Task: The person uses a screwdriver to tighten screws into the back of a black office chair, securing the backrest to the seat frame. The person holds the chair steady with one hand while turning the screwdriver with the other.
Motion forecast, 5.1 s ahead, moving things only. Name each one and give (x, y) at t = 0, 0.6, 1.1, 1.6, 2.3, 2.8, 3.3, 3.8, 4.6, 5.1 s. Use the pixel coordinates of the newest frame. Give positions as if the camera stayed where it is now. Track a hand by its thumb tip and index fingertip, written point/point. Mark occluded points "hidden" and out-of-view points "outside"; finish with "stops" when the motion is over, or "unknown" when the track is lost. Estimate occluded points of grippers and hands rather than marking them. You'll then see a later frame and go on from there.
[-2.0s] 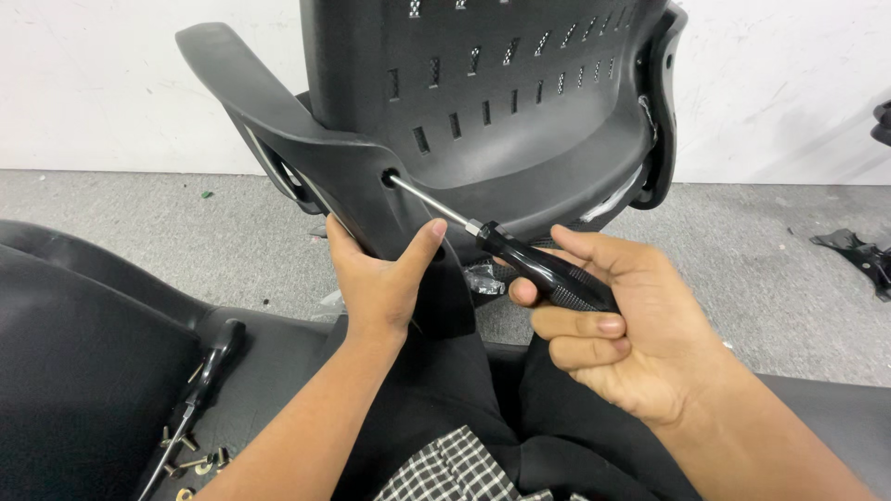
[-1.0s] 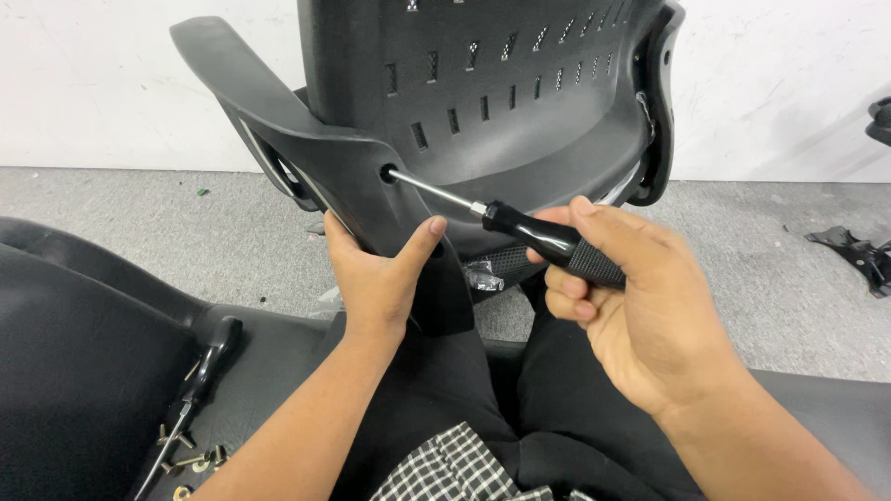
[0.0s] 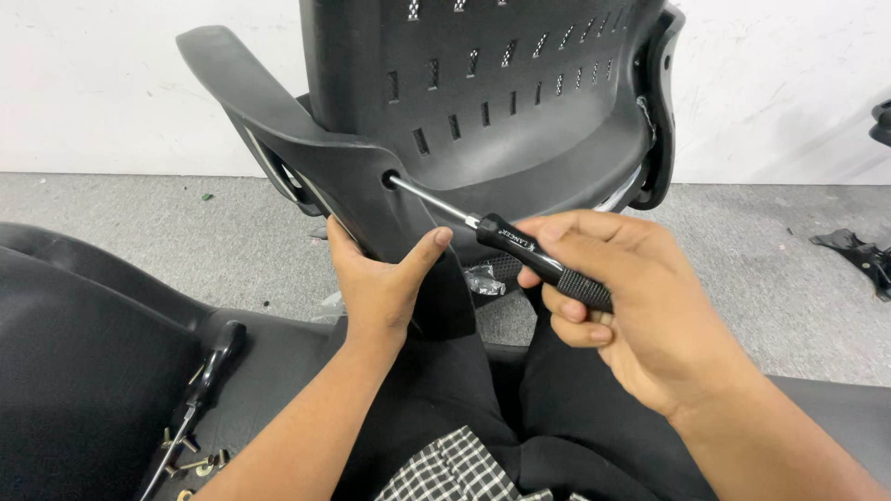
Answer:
right hand: (551, 230)/(514, 237) (510, 270)/(501, 227) (569, 224)/(514, 245) (513, 256)/(495, 242) (567, 223)/(514, 245) (527, 257)/(509, 244) (568, 222)/(520, 235) (554, 240)/(509, 262) (575, 228)/(517, 259) (518, 260)/(498, 237)

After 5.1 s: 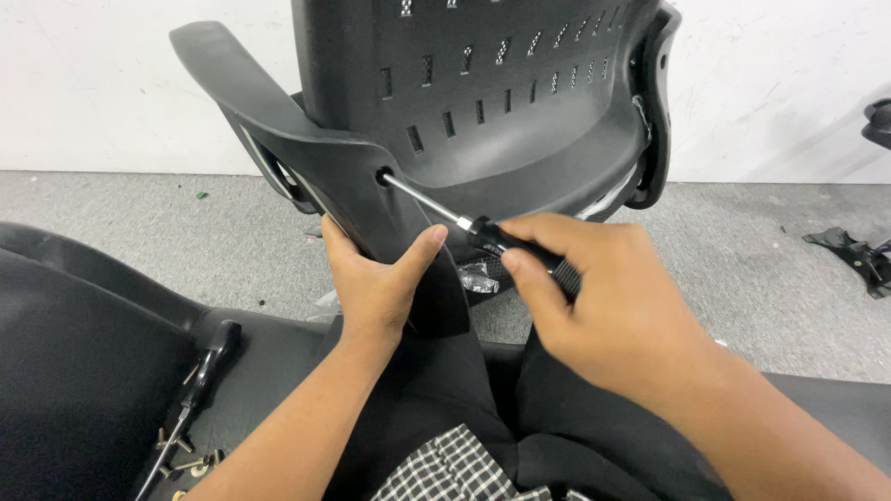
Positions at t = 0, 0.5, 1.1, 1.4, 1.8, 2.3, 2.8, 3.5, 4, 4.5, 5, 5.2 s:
black-handled screwdriver: (491, 237) (508, 240) (491, 236) (499, 245) (483, 243) (497, 240) (510, 241) (492, 251) (507, 264) (501, 254) (505, 251) (519, 241)
left hand: (440, 232)/(368, 197) (443, 232)/(370, 193) (439, 235)/(370, 196) (443, 235)/(370, 197) (444, 237)/(368, 197) (428, 224)/(265, 167) (331, 203)/(287, 127) (336, 196)/(352, 139) (342, 198)/(358, 146) (341, 198)/(352, 147) (332, 197)/(343, 145) (334, 199)/(343, 145)
right hand: (513, 259)/(493, 236) (586, 220)/(525, 249) (513, 269)/(509, 230) (559, 214)/(503, 239) (508, 254)/(484, 251) (506, 272)/(497, 239) (574, 233)/(528, 255) (512, 292)/(506, 234) (565, 261)/(512, 291) (523, 307)/(514, 245) (568, 257)/(544, 283) (558, 271)/(551, 237)

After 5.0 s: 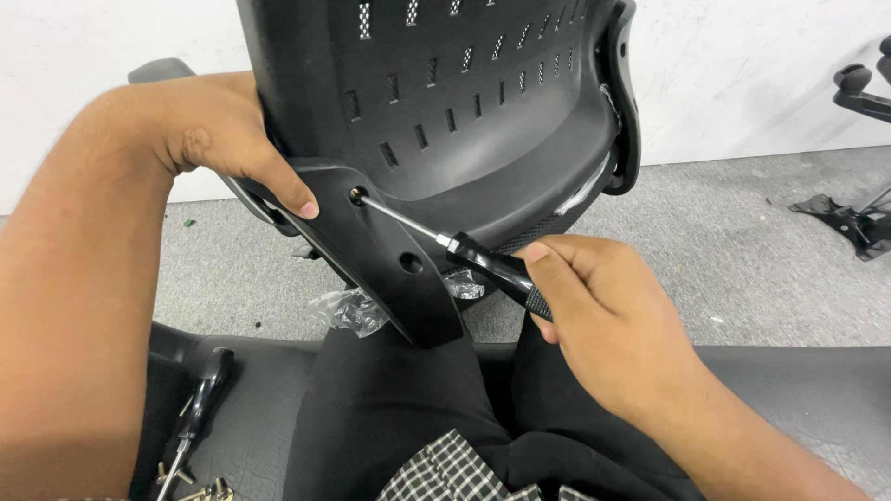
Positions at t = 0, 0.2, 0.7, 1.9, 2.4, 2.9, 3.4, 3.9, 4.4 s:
black-handled screwdriver: (471, 252) (478, 242) (468, 259) (485, 225) (483, 230) (483, 233) (485, 227) (484, 241) (487, 240)
right hand: (531, 252)/(513, 279) (519, 268)/(510, 234) (517, 256)/(520, 268) (524, 258)/(538, 240) (546, 230)/(550, 226) (554, 227)/(549, 214) (523, 269)/(519, 226) (529, 252)/(536, 243) (545, 233)/(552, 229)

